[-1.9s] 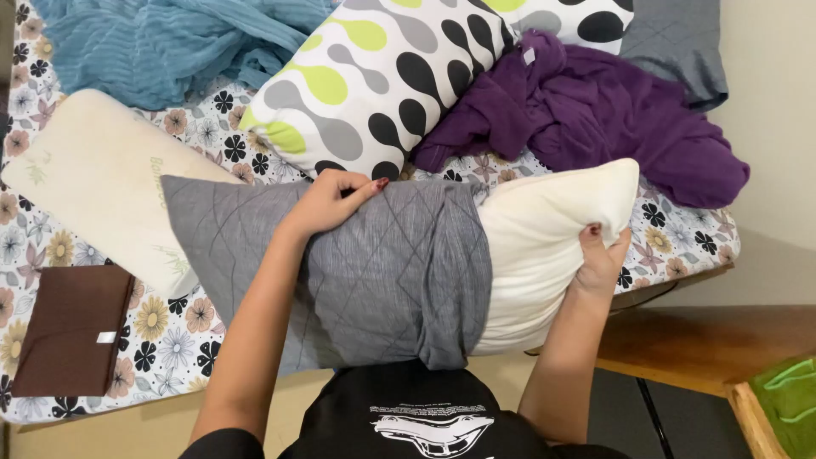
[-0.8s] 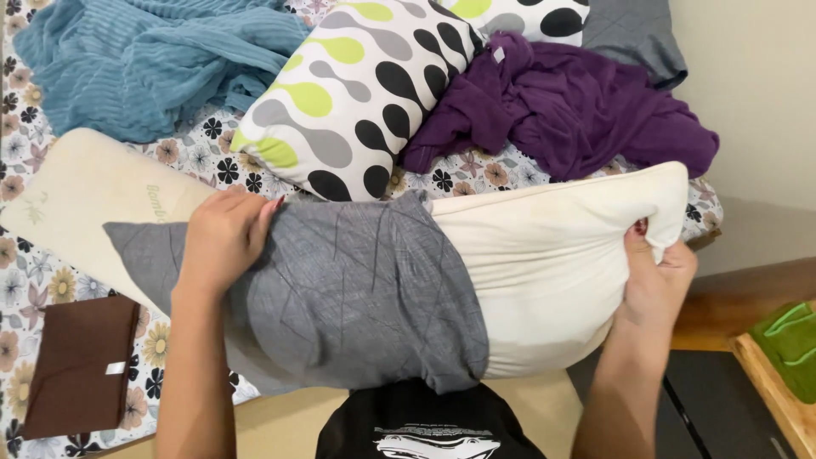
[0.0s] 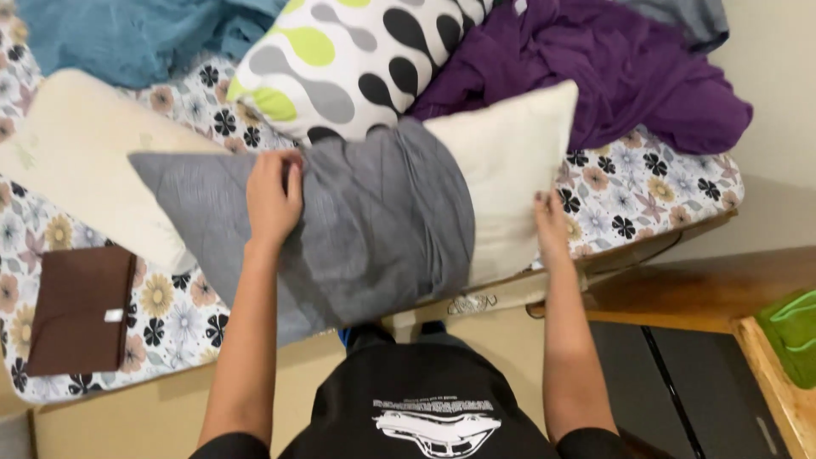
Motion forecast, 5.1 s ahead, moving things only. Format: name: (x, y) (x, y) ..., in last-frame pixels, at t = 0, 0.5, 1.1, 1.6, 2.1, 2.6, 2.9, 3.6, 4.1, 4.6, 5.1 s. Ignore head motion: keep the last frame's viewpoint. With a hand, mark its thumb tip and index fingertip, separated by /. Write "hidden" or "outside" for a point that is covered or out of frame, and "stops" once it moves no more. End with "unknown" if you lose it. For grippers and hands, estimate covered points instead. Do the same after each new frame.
white pillow: (383, 219) (361, 193) (353, 199) (375, 202) (402, 210) (428, 227) (438, 228) (443, 232) (479, 211) (491, 228) (502, 250)
gray pillowcase: (325, 232) (320, 200) (309, 212) (310, 215) (320, 226) (329, 259) (342, 269) (355, 274) (353, 213) (354, 214) (357, 236)
left hand: (299, 168)/(298, 162) (354, 279)/(328, 258) (399, 251)/(375, 271) (399, 254)/(388, 261) (411, 273)/(400, 274) (385, 294)/(365, 299) (346, 244)/(340, 247) (343, 189)/(342, 200) (414, 195)/(406, 188) (405, 203)/(389, 206) (425, 204)/(406, 223)
right hand: (536, 198)/(550, 182) (498, 245)/(512, 252) (472, 243)/(464, 248) (473, 261)/(470, 284) (515, 233)/(504, 250) (559, 227)/(545, 247) (536, 278)/(515, 287) (512, 261)/(487, 273) (518, 195)/(518, 175) (498, 189)/(497, 192) (522, 223)/(514, 225)

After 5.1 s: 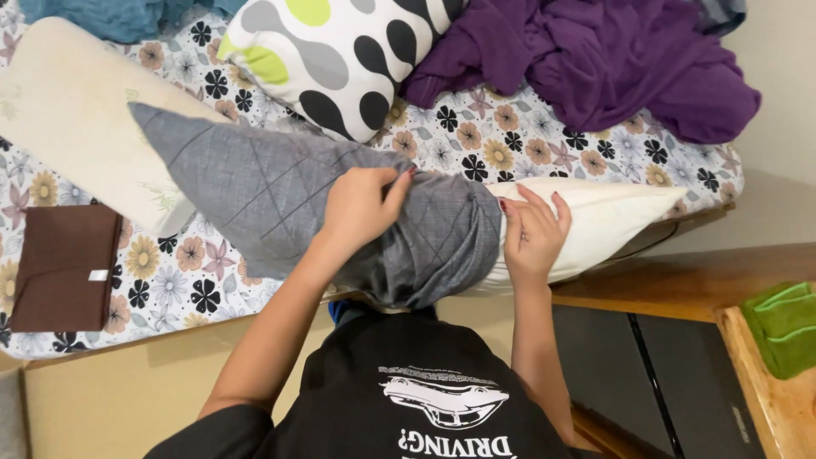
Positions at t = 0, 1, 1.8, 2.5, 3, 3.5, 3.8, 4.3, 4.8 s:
white pillow: (491, 232) (445, 199) (436, 180) (424, 183) (409, 172) (410, 176) (422, 194) (388, 213) (393, 225)
gray pillowcase: (338, 210) (315, 208) (338, 195) (324, 199) (303, 193) (299, 200) (270, 193) (253, 193) (264, 203)
left hand: (411, 179)/(391, 198) (261, 193)/(230, 194) (274, 262)/(280, 275) (409, 275)/(383, 249) (390, 239)/(375, 232) (355, 261)/(326, 246) (286, 272)/(258, 260) (231, 275)/(208, 254) (290, 303)/(240, 303)
right hand: (514, 204)/(505, 206) (473, 153)/(482, 128) (409, 247)/(417, 238) (385, 254)/(379, 244) (417, 227)/(405, 247) (429, 210)/(416, 218) (403, 228)/(392, 234) (369, 253)/(366, 254) (385, 273)/(376, 308)

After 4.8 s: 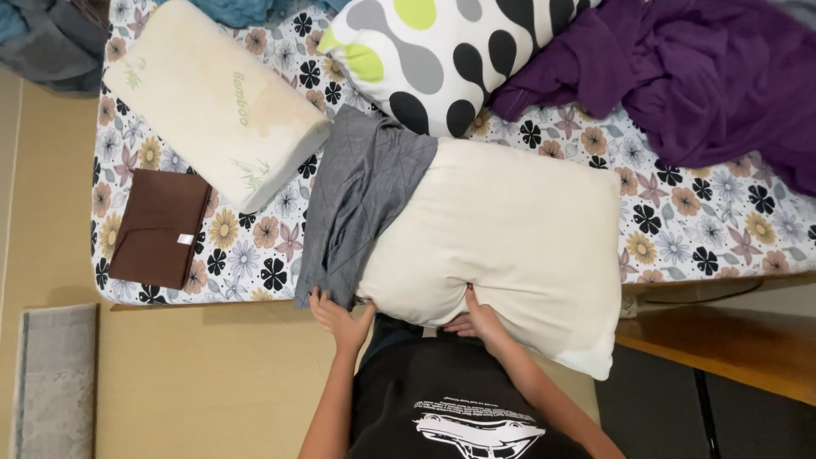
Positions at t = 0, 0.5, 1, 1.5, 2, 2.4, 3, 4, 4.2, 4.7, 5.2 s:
white pillow: (485, 240) (490, 246) (506, 239) (575, 247) (598, 241) (646, 296) (735, 316) (636, 245) stops
gray pillowcase: (361, 198) (369, 196) (388, 185) (437, 211) (417, 192) (367, 233) (388, 266) (373, 292) (370, 286) (426, 323) (458, 285)
left hand: (370, 301)/(324, 293) (352, 281)/(301, 282) (356, 278)/(328, 259) (408, 297)/(429, 282) (385, 248)/(392, 228) (329, 252)/(318, 237) (356, 318)/(347, 315) (349, 329)/(351, 325) (333, 310)/(330, 300) (486, 404)/(491, 362) (483, 386)/(478, 295)
right hand: (469, 288)/(451, 320) (473, 297)/(446, 318) (493, 289)/(468, 304) (662, 268)/(627, 273) (736, 246)/(690, 245) outside/(780, 288) outside (538, 355)/(532, 352) (518, 354)/(513, 345) (467, 326)/(457, 296) (452, 288)/(448, 260)

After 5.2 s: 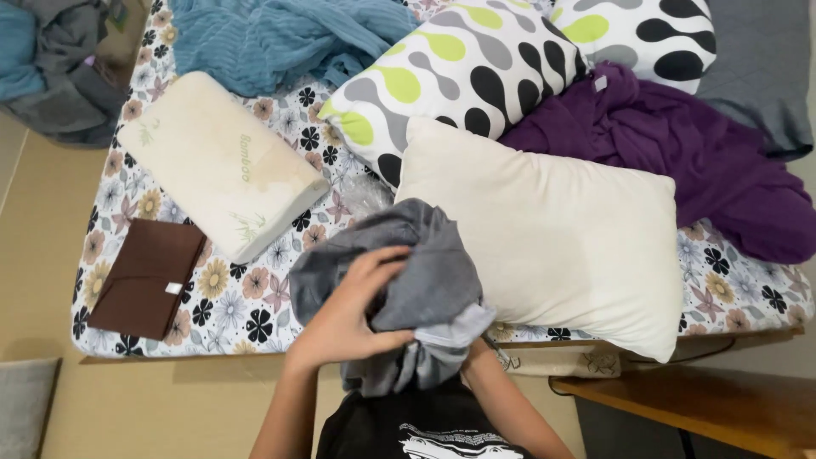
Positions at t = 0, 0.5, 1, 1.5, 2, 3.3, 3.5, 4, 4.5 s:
gray pillowcase: (402, 287) (460, 277) (490, 334) (525, 241) (480, 272) (501, 300) (503, 264) (552, 118) (619, 179)
left hand: (410, 347)/(407, 275) (423, 359)/(439, 264) (455, 304)/(437, 232) (456, 296)/(451, 264) (367, 325)/(354, 284) (354, 242)/(358, 216) (368, 185)/(370, 193) (393, 198)/(391, 200) (371, 138)/(389, 61)
right hand: (403, 301)/(401, 278) (432, 291)/(438, 272) (465, 258)/(473, 240) (522, 242)/(531, 226) (539, 327)/(549, 308) (600, 355)/(639, 326) (617, 278)/(644, 276) (641, 272)/(654, 279) (714, 230)/(777, 211)

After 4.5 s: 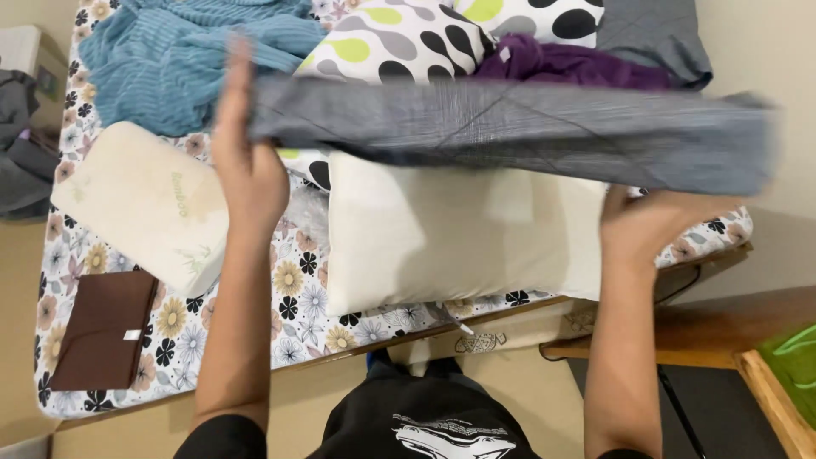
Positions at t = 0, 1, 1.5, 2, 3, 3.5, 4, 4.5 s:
gray pillowcase: (504, 130) (434, 201) (431, 193) (446, 224) (447, 225) (448, 218) (448, 209) (432, 239)
left hand: (259, 137)/(248, 60) (452, 324)/(454, 266) (436, 291)/(441, 262) (455, 339)/(474, 332) (439, 302)/(464, 299) (463, 275)/(476, 283) (437, 220)/(454, 224) (390, 188)/(403, 192)
right hand: (620, 163)/(667, 132) (485, 302)/(503, 276) (459, 322)/(457, 312) (457, 287)/(455, 275) (488, 277)/(478, 267) (489, 264)/(476, 257) (462, 211)/(448, 209) (464, 233)/(444, 230)

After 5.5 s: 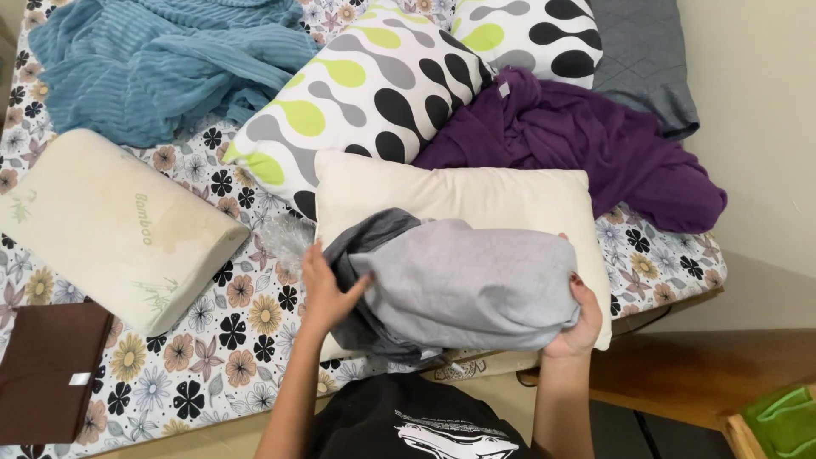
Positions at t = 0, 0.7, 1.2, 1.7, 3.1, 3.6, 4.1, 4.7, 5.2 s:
gray pillowcase: (453, 283) (429, 297) (417, 289) (445, 293) (426, 294) (456, 290) (435, 301) (419, 295) (411, 302)
left hand: (369, 276)/(317, 241) (448, 310)/(456, 300) (440, 289)/(427, 309) (435, 271)/(419, 290) (453, 337)/(437, 351) (346, 234)/(357, 224) (494, 355)/(484, 314) (466, 336)/(477, 302) (462, 336)/(472, 308)
right hand: (579, 284)/(557, 241) (499, 335)/(494, 297) (455, 334)/(468, 294) (541, 310)/(556, 345) (468, 325)/(467, 305) (597, 311)/(609, 299) (541, 313)/(549, 327) (477, 339)/(504, 347) (457, 340)/(488, 339)

